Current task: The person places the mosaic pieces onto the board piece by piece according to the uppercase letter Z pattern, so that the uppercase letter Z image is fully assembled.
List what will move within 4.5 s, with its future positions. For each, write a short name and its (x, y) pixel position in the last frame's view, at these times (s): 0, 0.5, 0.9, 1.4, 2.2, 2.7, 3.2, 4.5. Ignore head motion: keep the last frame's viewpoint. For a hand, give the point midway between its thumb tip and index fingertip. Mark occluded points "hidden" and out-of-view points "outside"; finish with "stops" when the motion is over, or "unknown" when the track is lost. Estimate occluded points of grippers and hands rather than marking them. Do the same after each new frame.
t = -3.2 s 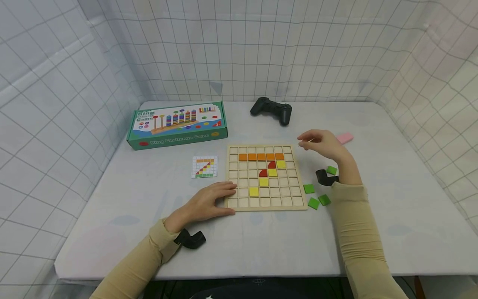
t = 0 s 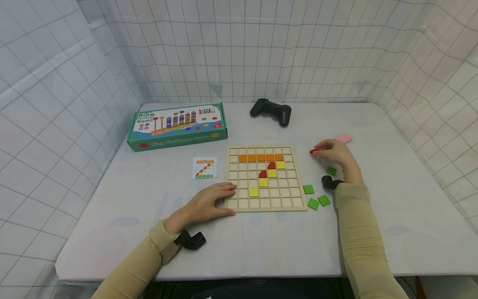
red quarter-circle tile: (314, 151) (286, 151) (266, 162) (254, 179) (253, 183) stops
right hand: (306, 150) (281, 149) (262, 159) (248, 175) (254, 169) (290, 144) (321, 142) (342, 158)

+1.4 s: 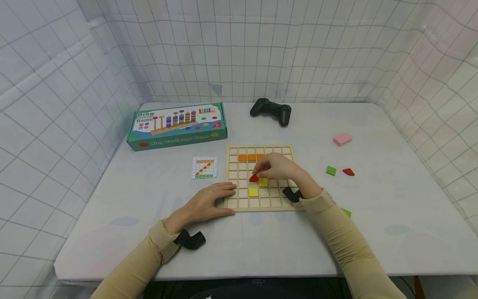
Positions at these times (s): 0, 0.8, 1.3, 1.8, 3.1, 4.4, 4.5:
right hand: (248, 175) (254, 168) (290, 144) (321, 142) (342, 158) (341, 165) (341, 166)

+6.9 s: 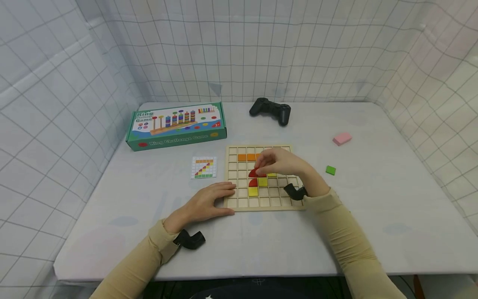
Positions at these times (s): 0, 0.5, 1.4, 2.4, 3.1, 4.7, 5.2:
red quarter-circle tile: (254, 174) (242, 189) stops
right hand: (249, 171) (238, 186) (252, 175) (315, 153) (326, 157) (322, 166) (320, 167)

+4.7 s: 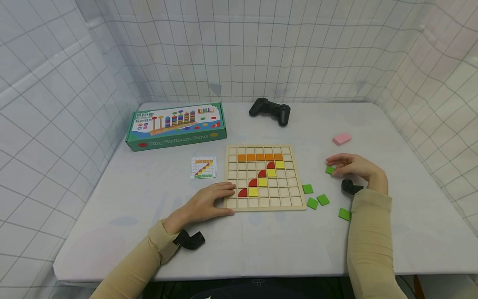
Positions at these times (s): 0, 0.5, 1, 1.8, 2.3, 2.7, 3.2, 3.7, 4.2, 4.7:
green square tile: (330, 170) (329, 169) (324, 168) (266, 177) (246, 195) (243, 200) stops
right hand: (322, 166) (320, 167) (316, 169) (260, 176) (241, 192) (238, 196) (237, 199) (253, 172) (286, 157) (298, 166)

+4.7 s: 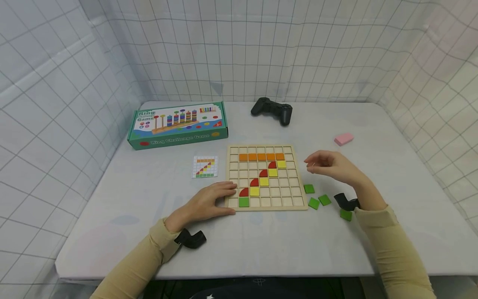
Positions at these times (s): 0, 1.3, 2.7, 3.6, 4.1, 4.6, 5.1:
green square tile: (309, 189) (309, 189) (309, 188) (302, 180) (273, 183) (262, 194) (257, 199)
right hand: (300, 166) (300, 184) (300, 187) (294, 180) (267, 184) (253, 191) (248, 195)

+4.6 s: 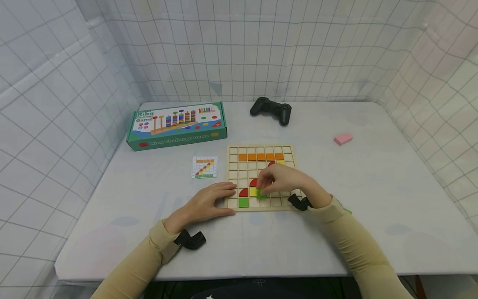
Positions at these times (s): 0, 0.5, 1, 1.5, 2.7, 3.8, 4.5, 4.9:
green square tile: (261, 194) (256, 200) stops
green square tile: (313, 204) (313, 204) (313, 204) (313, 204) (313, 204) (312, 203) (313, 201) (312, 193)
right hand: (253, 192) (247, 196) (247, 196) (264, 175) (304, 190) (303, 200) (303, 201) (303, 194)

